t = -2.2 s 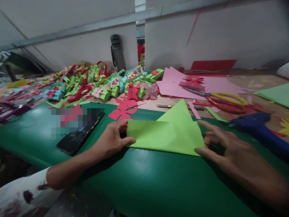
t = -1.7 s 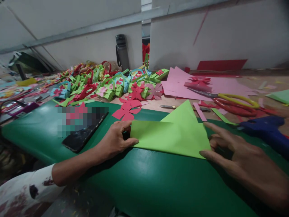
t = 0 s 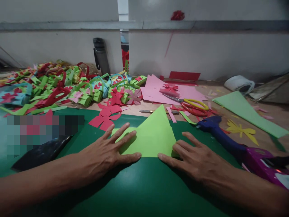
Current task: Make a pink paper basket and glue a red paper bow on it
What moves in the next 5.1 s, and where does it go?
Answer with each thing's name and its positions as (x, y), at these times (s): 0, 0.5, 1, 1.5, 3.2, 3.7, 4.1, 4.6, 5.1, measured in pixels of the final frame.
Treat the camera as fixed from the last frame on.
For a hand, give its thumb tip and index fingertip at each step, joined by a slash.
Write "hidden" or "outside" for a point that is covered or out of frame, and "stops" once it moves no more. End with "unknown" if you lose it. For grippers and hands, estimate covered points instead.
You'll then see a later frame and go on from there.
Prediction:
large lime green paper sheet: (153, 136) (152, 139) (154, 140) (150, 134) (152, 138) (152, 138) (152, 138) (152, 138) (167, 139)
slim metal craft knife: (150, 112) (150, 112) (150, 112) (150, 112) hidden hidden (160, 87) (182, 141) (195, 126)
left hand: (116, 156)/(142, 156) (88, 159)/(116, 157) (100, 160)/(115, 156) (144, 193)/(147, 160) (151, 116)/(151, 117) (147, 107)/(147, 109) (129, 80)/(129, 88) (158, 137)/(160, 142) (159, 138)/(164, 117)
right hand: (178, 161)/(159, 155) (209, 160)/(183, 156) (196, 157)/(180, 156) (159, 167)/(148, 158) (190, 119)/(182, 121) (168, 115)/(169, 111) (183, 104)/(174, 104) (215, 152)/(190, 142) (206, 131)/(194, 119)

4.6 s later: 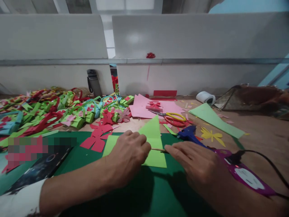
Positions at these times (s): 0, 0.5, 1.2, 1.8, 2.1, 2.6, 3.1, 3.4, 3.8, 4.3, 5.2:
large lime green paper sheet: (151, 143) (154, 151) (141, 154) (141, 154) (141, 152) (141, 154) (140, 146) (141, 148) (140, 145) stops
slim metal craft knife: (162, 150) (173, 136) (168, 143) (170, 151) (170, 146) (171, 151) (171, 155) (171, 156) (171, 156) (171, 157) (165, 160)
left hand: (142, 149)/(144, 154) (147, 151)/(149, 131) (138, 164)/(135, 142) (137, 166)/(140, 145) (136, 165)/(140, 142) (136, 163)/(139, 145) (135, 150)/(138, 140) (135, 151)/(144, 142) (139, 153)/(151, 147) (139, 150)/(150, 144) (140, 150)/(150, 145)
right hand: (181, 155)/(165, 150) (180, 139)/(172, 130) (184, 151)/(167, 143) (187, 156)/(171, 151) (187, 153)/(170, 145) (189, 157)/(170, 152) (192, 160)/(171, 157) (187, 159)/(171, 158) (190, 160)/(171, 159) (192, 162)/(170, 158) (184, 165)/(166, 163)

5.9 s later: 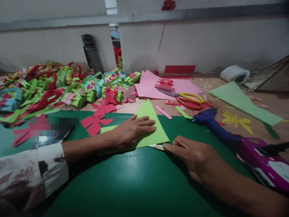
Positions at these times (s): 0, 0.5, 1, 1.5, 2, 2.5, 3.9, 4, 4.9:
large lime green paper sheet: (145, 128) (142, 136) (141, 136) (142, 135) (141, 133) (139, 133) (142, 133) (142, 133) (152, 131)
slim metal craft knife: (163, 148) (169, 144) (169, 148) (147, 157) (132, 164) (162, 154) (204, 138) stops
left hand: (149, 134)/(158, 129) (146, 134)/(157, 129) (146, 134)/(155, 129) (144, 133)/(154, 129) (143, 133)/(153, 128) (138, 120)/(137, 111) (103, 109)/(105, 103) (107, 112)/(108, 104) (144, 150)/(150, 142)
right hand: (185, 156)/(161, 151) (190, 148)/(170, 146) (192, 152)/(167, 148) (170, 160)/(150, 163) (151, 165)/(134, 170) (184, 160)/(165, 151) (182, 143)/(171, 139) (178, 141)/(171, 140) (179, 147)/(165, 139)

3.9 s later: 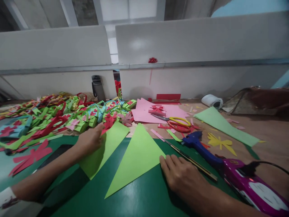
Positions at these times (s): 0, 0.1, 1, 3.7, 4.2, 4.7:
large lime green paper sheet: (138, 157) (137, 157) (146, 155) (152, 175) (160, 175) (155, 177)
left hand: (102, 134)/(104, 128) (106, 136)/(107, 129) (139, 174)/(144, 166) (130, 189)/(129, 201) (127, 165)/(119, 178) (123, 166)/(120, 141)
right hand: (173, 166)/(164, 162) (170, 164)/(164, 163) (168, 169)/(156, 162) (182, 164)/(162, 170) (186, 142)/(166, 150) (169, 159)/(167, 142)

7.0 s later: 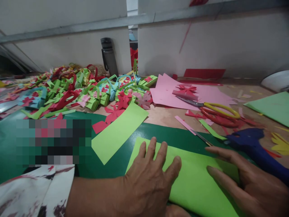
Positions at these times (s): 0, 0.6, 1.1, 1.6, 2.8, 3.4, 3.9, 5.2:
large lime green paper sheet: (186, 176) (187, 176) (187, 177) (188, 178) (189, 183) (185, 184) (184, 182) (187, 184)
left hand: outside/(180, 159) outside/(182, 159) (197, 215)/(182, 160) (193, 212)/(182, 161) (186, 210)/(182, 163) (187, 212)/(181, 164) (185, 215)/(180, 164) (189, 216)/(183, 165)

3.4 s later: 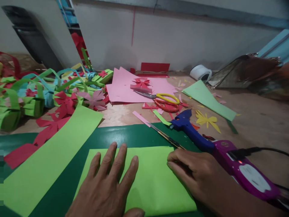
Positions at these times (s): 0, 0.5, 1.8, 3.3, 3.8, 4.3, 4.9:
large lime green paper sheet: (142, 180) (141, 179) (143, 180) (138, 169) (144, 179) (145, 176) (138, 177)
left hand: (144, 210)/(138, 161) (143, 214)/(138, 161) (145, 214)/(139, 161) outside/(144, 163) (142, 211)/(146, 167) (137, 203)/(146, 168) (136, 203)/(146, 169)

